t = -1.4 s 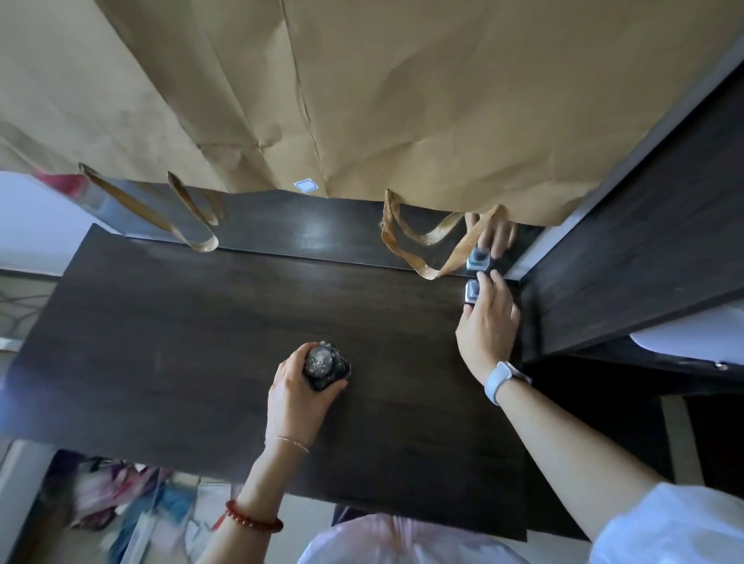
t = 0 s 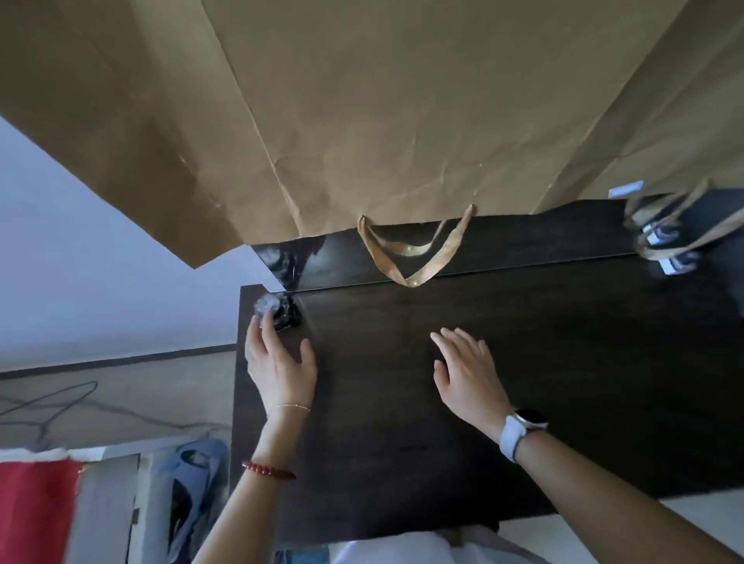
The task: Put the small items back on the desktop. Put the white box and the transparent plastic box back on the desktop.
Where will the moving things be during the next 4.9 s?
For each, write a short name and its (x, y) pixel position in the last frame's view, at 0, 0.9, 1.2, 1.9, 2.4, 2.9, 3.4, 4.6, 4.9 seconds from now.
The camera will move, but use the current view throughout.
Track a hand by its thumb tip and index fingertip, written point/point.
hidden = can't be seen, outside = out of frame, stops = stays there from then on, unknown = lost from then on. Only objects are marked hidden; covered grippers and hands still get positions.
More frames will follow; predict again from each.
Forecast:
small orange gourd: hidden outside outside outside outside (700, 376) (717, 283) (720, 260) (720, 260)
left hand: (305, 344)/(272, 312) outside outside outside/(691, 560) outside (616, 438)/(597, 396) (647, 357)/(636, 316) outside outside
right hand: (439, 364)/(436, 335) outside outside outside outside (704, 385)/(704, 367) (732, 286)/(728, 285) outside outside

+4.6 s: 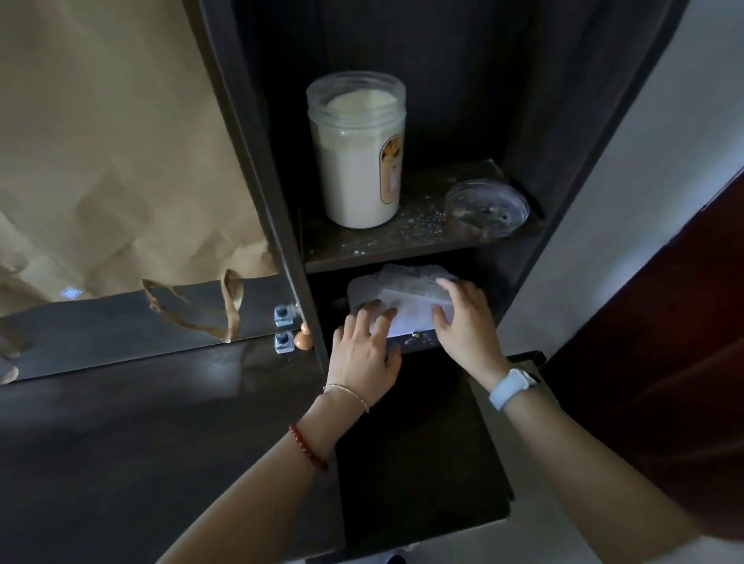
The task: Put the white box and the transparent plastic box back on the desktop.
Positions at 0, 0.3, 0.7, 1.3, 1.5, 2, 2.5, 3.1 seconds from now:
white lidded box: (399, 305) (398, 303) (421, 329) (341, 435) (312, 433) (292, 446) (200, 448) (78, 489)
small transparent plastic box: (415, 283) (414, 286) (449, 320) (436, 443) (414, 446) (409, 437) stops
left hand: (397, 341)/(392, 309) (395, 325)/(348, 309) (402, 339)/(370, 323) (316, 438)/(288, 410) (282, 443)/(255, 416) (252, 459)/(226, 430) (132, 465)/(132, 435) (15, 502)/(19, 475)
right hand: (436, 306)/(439, 279) (422, 302)/(437, 273) (448, 345)/(468, 317) (438, 473)/(450, 449) (426, 464)/(428, 433) (403, 433)/(404, 413) (263, 437)/(265, 418) (114, 490)/(129, 473)

